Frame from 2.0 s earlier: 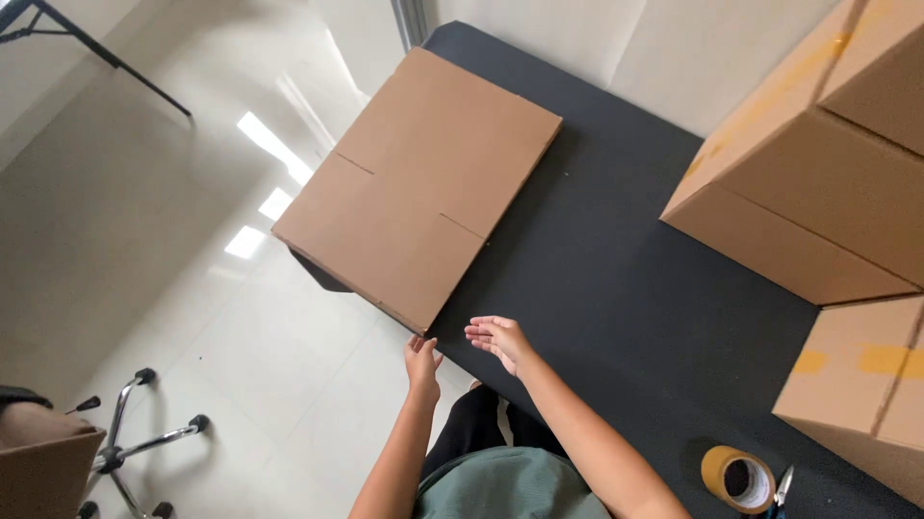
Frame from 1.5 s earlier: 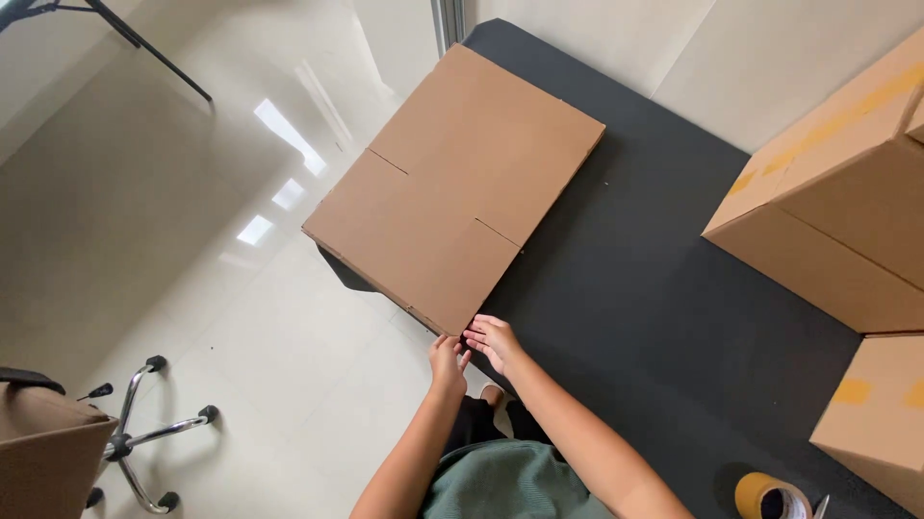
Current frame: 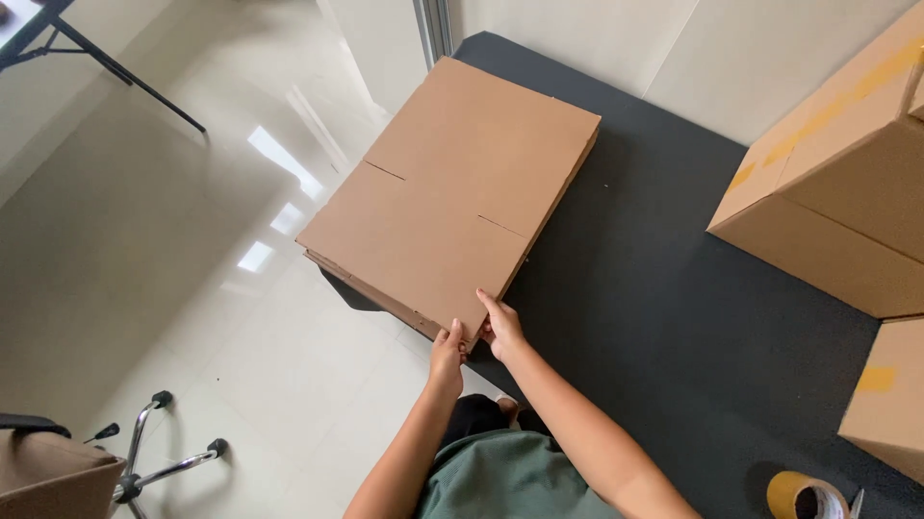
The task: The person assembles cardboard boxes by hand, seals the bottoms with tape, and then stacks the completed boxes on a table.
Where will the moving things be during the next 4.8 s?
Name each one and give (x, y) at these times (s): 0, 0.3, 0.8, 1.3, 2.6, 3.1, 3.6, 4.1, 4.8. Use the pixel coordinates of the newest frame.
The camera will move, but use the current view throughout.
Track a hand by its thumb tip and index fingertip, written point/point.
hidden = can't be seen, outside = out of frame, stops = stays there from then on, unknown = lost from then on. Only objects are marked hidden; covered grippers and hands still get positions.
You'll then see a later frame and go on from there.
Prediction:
brown cardboard box: (450, 193) (494, 191) (777, 292) outside (867, 432) (908, 389) (845, 374) (797, 369) (856, 379)
left hand: (457, 323)/(463, 329) (514, 343)/(518, 372) (767, 446)/(780, 401) outside (659, 253)/(678, 260) (739, 260)/(712, 278) (699, 333)/(730, 307) (696, 310)/(712, 244) (729, 330)/(716, 219)
right hand: (477, 292)/(480, 303) (545, 266)/(539, 260) (711, 455)/(749, 486) (739, 513)/(782, 468) outside (730, 446)/(738, 462) (760, 479)/(720, 467) (739, 461)/(755, 450) (884, 477)/(856, 432)

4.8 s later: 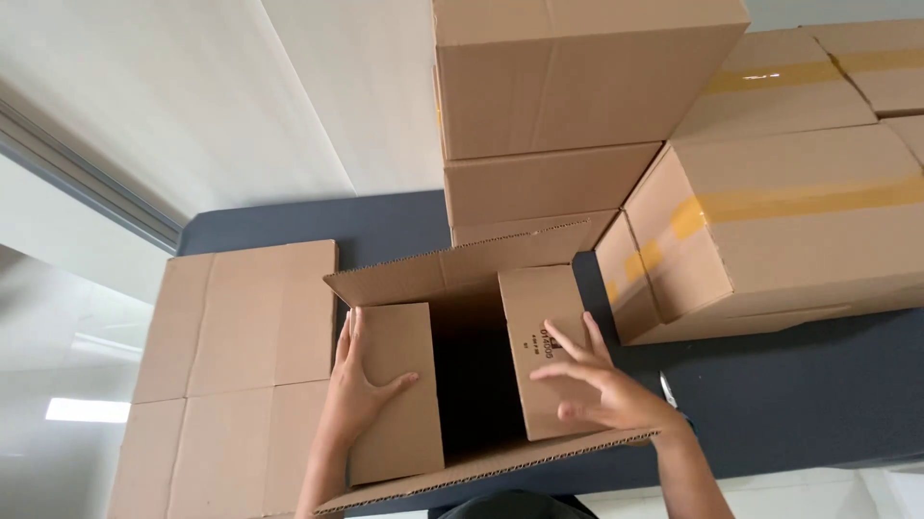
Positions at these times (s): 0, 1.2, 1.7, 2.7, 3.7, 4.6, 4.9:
brown cardboard box: (476, 368) (481, 331) (477, 332) (484, 348) stops
left hand: (416, 375)/(357, 303) (352, 397)/(374, 424) (482, 393)/(461, 339) (533, 419)/(528, 403) (393, 333)/(387, 300) (463, 339)/(437, 303) (553, 365)/(535, 317)
right hand: (555, 410)/(535, 385) (643, 351)/(574, 337) (565, 364)/(581, 309) (503, 359)/(492, 324) (580, 335)/(603, 303) (571, 326)/(596, 305) (630, 339)/(617, 330)

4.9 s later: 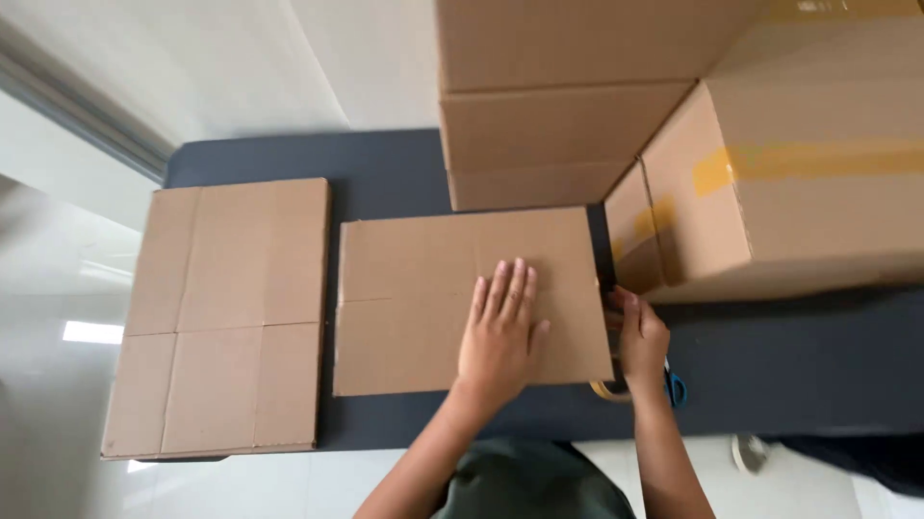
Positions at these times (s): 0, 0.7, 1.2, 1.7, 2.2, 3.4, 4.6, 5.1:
roll of tan packing tape: (611, 386) (625, 358) (622, 314) (438, 289) (400, 273) (413, 282) stops
left hand: (546, 321)/(532, 270) (541, 319)/(531, 274) (507, 317)/(501, 275) (418, 306)/(409, 265) (399, 305)/(400, 265) (409, 309)/(409, 298) (405, 300)/(406, 305) (399, 295)/(406, 301)
right hand: (632, 297)/(619, 286) (607, 369)/(616, 370) (627, 299)/(615, 283) (440, 324)/(442, 317) (427, 313)/(426, 297) (418, 317)/(429, 280) (405, 316)/(414, 276) (411, 311)/(419, 268)

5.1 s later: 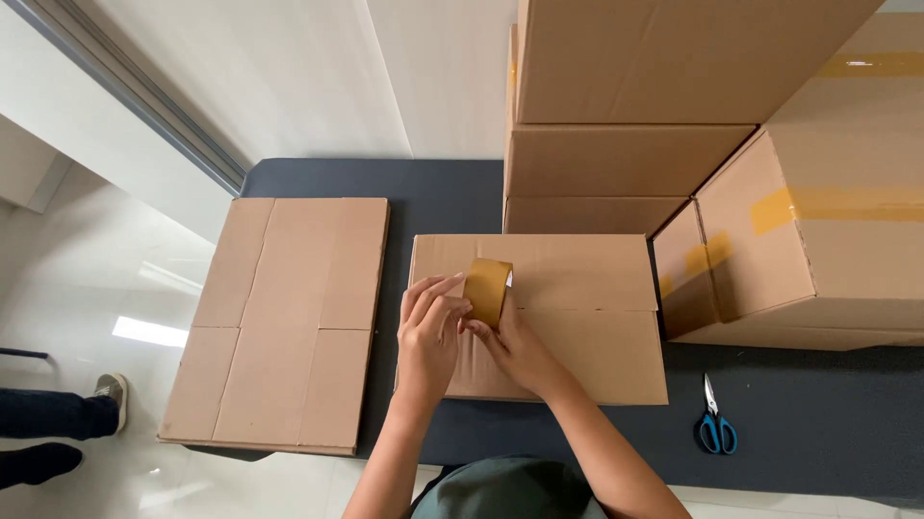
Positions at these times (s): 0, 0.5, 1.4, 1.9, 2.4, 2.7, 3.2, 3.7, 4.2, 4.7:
brown cardboard box: (531, 316) (531, 316) (531, 316) (531, 316) (531, 316) (531, 316) (531, 316) (538, 321) (551, 326) (548, 326)
roll of tan packing tape: (487, 293) (481, 280) (475, 301) (522, 299) (516, 302) (521, 303) (525, 300) (544, 297) stops
left hand: (464, 303)/(470, 309) (449, 312)/(455, 322) (415, 287)/(407, 289) (332, 302)/(326, 307) (368, 302)/(363, 309) (419, 317)/(420, 321) (449, 352)/(410, 246) (491, 340)/(466, 266) (477, 342)/(447, 263) (465, 336)/(455, 277)
right hand: (470, 320)/(478, 283) (472, 322)/(491, 281) (489, 304)/(501, 281) (553, 294)/(538, 269) (553, 304)/(536, 267) (555, 305)/(538, 274) (556, 304)/(543, 267) (542, 311)/(618, 262) (579, 324)/(655, 256) (573, 328)/(640, 263)

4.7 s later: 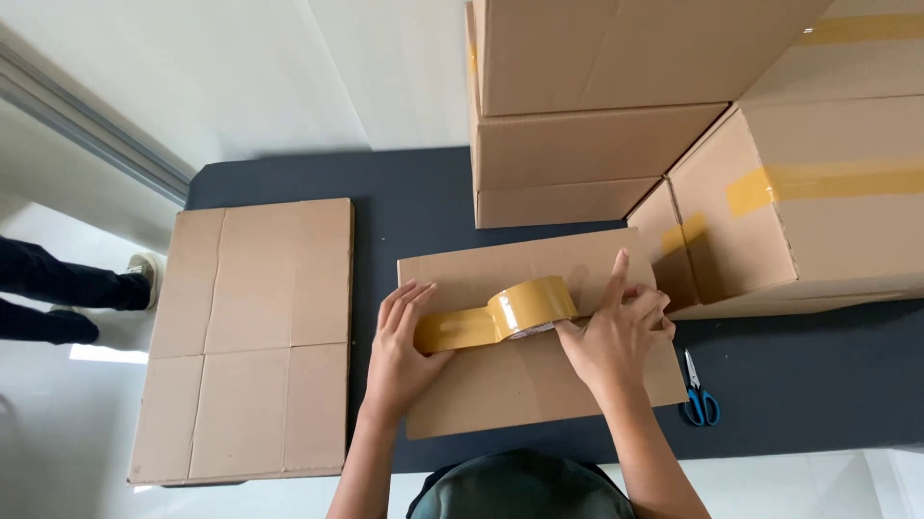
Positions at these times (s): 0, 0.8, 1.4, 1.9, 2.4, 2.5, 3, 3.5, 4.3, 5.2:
brown cardboard box: (537, 329) (539, 328) (539, 328) (539, 328) (508, 352) (502, 354) (484, 348) (486, 349) (609, 353) (552, 347)
roll of tan packing tape: (531, 307) (696, 296) (702, 303) (684, 308) (657, 362) (655, 365) (642, 356) (642, 356) (562, 349) (521, 340)
left hand: (452, 348)/(436, 288) (507, 362)/(441, 276) (505, 355)/(448, 276) (623, 368)/(561, 287) (678, 411)/(648, 335) (581, 375)/(554, 318) (524, 366)/(490, 319) (435, 363)/(383, 331) (452, 375)/(439, 349) (486, 395)/(437, 333)
right hand: (563, 327)/(626, 255) (715, 287)/(695, 254) (735, 323)/(700, 265) (703, 324)/(680, 274) (664, 367)/(657, 330) (672, 373)/(669, 333) (607, 352)/(570, 353) (639, 366)/(605, 345) (600, 364)/(613, 315) (564, 365)/(556, 311)

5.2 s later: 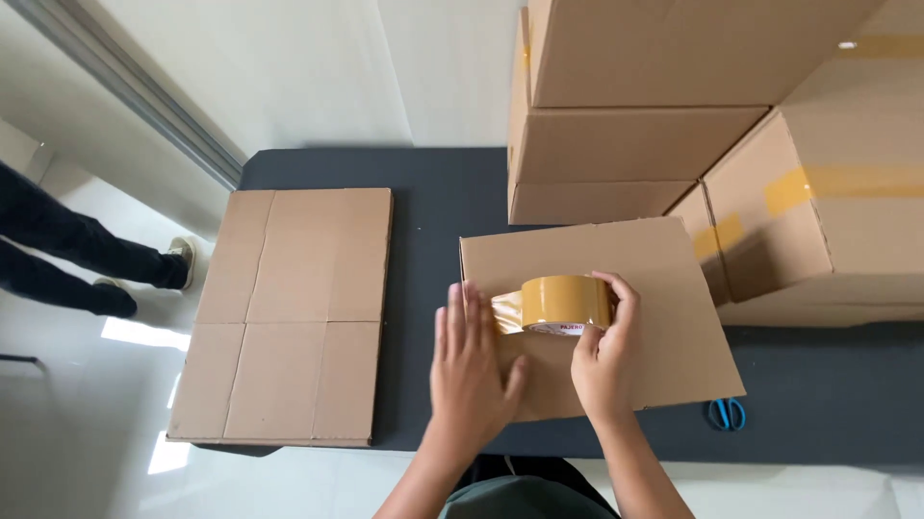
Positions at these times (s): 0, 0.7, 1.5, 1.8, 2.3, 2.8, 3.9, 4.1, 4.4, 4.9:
roll of tan packing tape: (564, 304) (545, 299) (545, 299) (545, 299) (556, 298) (548, 293) (533, 251) (517, 239) (568, 295) (730, 422)
blue-handled scissors: (725, 412) (725, 412) (742, 396) (840, 421) (560, 412) (534, 369) (543, 349) (545, 352) (681, 381) (786, 428)
left hand: (526, 356)/(484, 294) (552, 399)/(505, 339) (741, 487)/(756, 489) (615, 414)/(620, 392) (554, 298)/(590, 244) (519, 278)/(568, 235) (474, 240)/(508, 180) (458, 233)/(482, 181) (536, 326)/(542, 248) (749, 446)/(753, 446)
right hand: (604, 332)/(600, 277) (778, 420)/(783, 408) (738, 407)/(722, 420) (814, 441)/(825, 429) (538, 446)/(577, 443) (509, 387)/(551, 402) (529, 369)/(566, 368) (530, 376)/(572, 373) (658, 406)/(683, 397) (785, 450)/(799, 448)

